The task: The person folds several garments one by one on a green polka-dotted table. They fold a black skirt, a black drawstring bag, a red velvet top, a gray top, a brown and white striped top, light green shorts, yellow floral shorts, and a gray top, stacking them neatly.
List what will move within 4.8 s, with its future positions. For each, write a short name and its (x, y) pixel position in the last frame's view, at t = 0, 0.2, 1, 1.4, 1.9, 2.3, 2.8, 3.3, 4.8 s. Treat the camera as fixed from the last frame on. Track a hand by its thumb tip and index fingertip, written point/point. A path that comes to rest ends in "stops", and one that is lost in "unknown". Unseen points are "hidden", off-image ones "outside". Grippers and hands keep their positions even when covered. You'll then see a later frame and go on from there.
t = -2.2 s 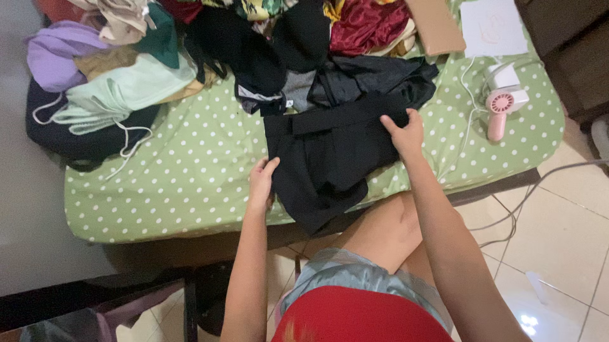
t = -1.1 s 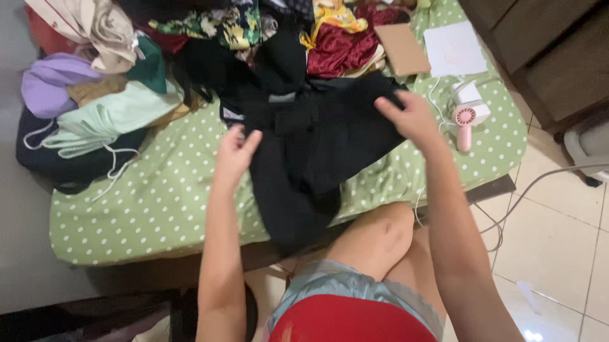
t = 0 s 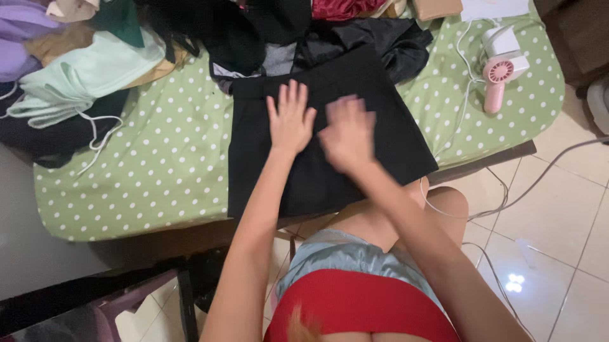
black skirt: (322, 138) (315, 136) (316, 138) (304, 155) (314, 139) (305, 171) (303, 141) (296, 148) (304, 144)
left hand: (315, 109)/(304, 81) (268, 109)/(260, 86) (233, 111)/(218, 108) (283, 96)/(274, 94) (300, 135)/(286, 108) (296, 141)/(280, 107) (238, 119)/(221, 100) (352, 136)/(345, 110) (188, 229)/(179, 235)
right hand: (325, 132)/(332, 105) (325, 144)/(321, 121) (372, 74)/(386, 69) (316, 96)/(323, 97) (273, 172)/(292, 113) (308, 126)/(329, 88) (364, 86)/(374, 98) (358, 101)/(371, 115) (362, 103)/(372, 116)

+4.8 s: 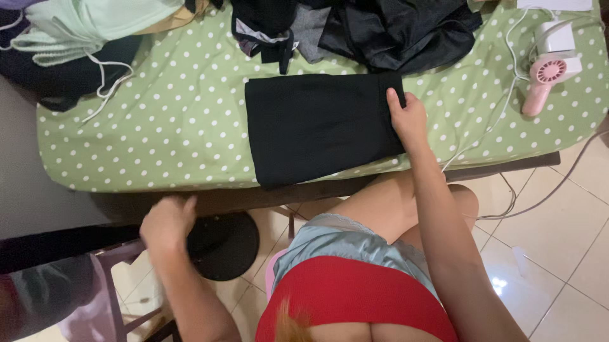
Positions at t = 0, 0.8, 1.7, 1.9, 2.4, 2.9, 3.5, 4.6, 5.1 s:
black skirt: (322, 126) (274, 164) (184, 123) (175, 125) (191, 123) stops
black satin camisole: (404, 36) (404, 36) (404, 36) (404, 36) (401, 27) (368, 47) (334, 111) (325, 121) (324, 120)
pink handheld fan: (543, 83) (543, 83) (543, 83) (543, 83) (543, 83) (543, 83) (543, 83) (533, 83) (530, 78)
left hand: (193, 199)/(183, 204) (265, 164)/(248, 148) (157, 114)/(129, 106) (201, 89)/(174, 68) (236, 105)/(217, 84) (309, 126)/(302, 108) (305, 100)/(331, 100) (315, 114)/(309, 109) (315, 114)/(308, 109)
right hand: (390, 91)/(397, 106) (365, 143)/(380, 107) (311, 135)/(307, 126) (313, 134)/(309, 127) (380, 79)/(387, 44) (381, 82)/(380, 67) (351, 128)/(363, 87) (499, 96)/(508, 104) (494, 91)/(507, 96)

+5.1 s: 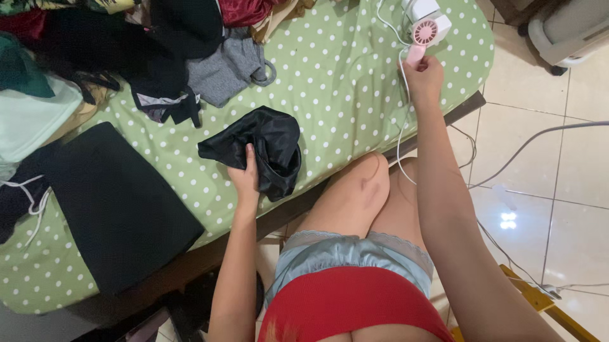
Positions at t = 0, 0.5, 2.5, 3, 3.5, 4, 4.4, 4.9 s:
black satin camisole: (260, 149) (270, 143) (235, 62) (282, 118) (284, 114) (248, 179) (209, 136) (244, 152)
left hand: (249, 147)/(243, 144) (262, 138)/(250, 130) (87, 179)/(90, 170) (279, 214)/(277, 200) (204, 172)/(208, 157) (97, 231)/(73, 227) (12, 82)/(24, 85) (199, 179)/(197, 175)
right hand: (400, 62)/(415, 61) (318, 106)/(317, 98) unknown

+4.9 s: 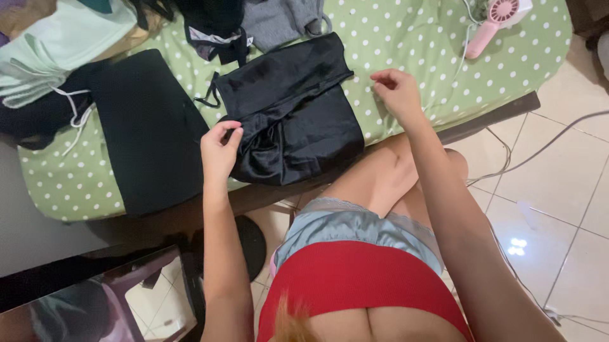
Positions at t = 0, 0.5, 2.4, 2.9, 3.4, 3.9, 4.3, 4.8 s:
black satin camisole: (290, 112) (291, 117) (308, 25) outside outside (316, 93) (317, 107) (309, 81)
left hand: (241, 129)/(239, 125) (246, 125)/(241, 116) outside outside outside (268, 183)/(272, 176) (275, 200)/(275, 197) (260, 98)/(256, 98)
right hand: (374, 87)/(371, 80) (341, 83)/(352, 79) unknown

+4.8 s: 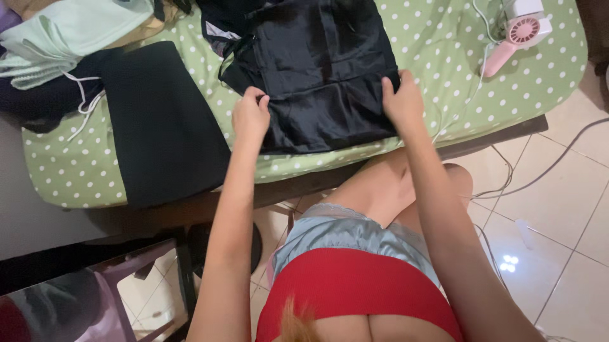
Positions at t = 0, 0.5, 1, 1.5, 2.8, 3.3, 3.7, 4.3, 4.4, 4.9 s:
black satin camisole: (319, 81) (319, 83) (320, 80) (325, 83) (331, 107) (325, 108) (324, 104) (378, 96) (376, 95) (332, 99)
left hand: (266, 96)/(262, 95) (299, 108)/(292, 90) (293, 119)/(273, 93) (276, 28)/outside (315, 100)/(302, 73) (288, 101)/(265, 79) (337, 145)/(317, 116) (297, 135)/(277, 120) (289, 130)/(272, 118) (294, 88)/(293, 82)
right hand: (386, 77)/(397, 71) (351, 97)/(357, 74) (370, 91)/(381, 62) (360, 11)/outside (303, 88)/(304, 62) (388, 79)/(419, 58) (382, 87)/(395, 88) (460, 59)/(459, 56) (457, 58)/(457, 55) (304, 113)/(307, 85)

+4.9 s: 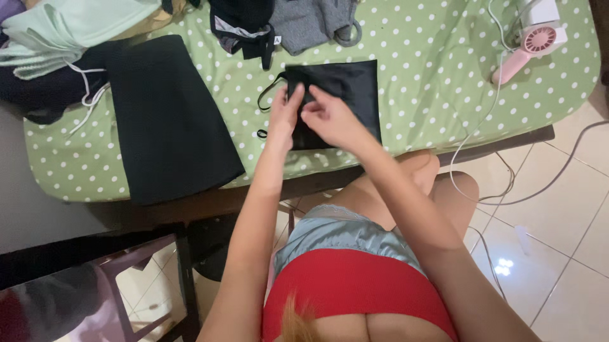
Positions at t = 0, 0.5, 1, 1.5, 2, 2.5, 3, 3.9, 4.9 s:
black satin camisole: (335, 100) (329, 103) (324, 103) (241, 125) (54, 153) (119, 162) (112, 165) (83, 172) (82, 164)
left hand: (297, 87)/(296, 81) (326, 96)/(314, 68) (344, 113)/(328, 92) (237, 131)/(251, 129) (20, 175)/(31, 150) (99, 191)/(105, 181) (94, 193)/(66, 216) (127, 136)/(114, 126) (116, 134)/(92, 124)
right hand: (307, 114)/(311, 85) (338, 107)/(347, 80) (356, 98)/(359, 92) (248, 178)/(235, 156) (273, 148)/(270, 144) (283, 145)/(279, 144) (282, 146)/(278, 144) (276, 145)/(272, 144) (281, 141)/(277, 139)

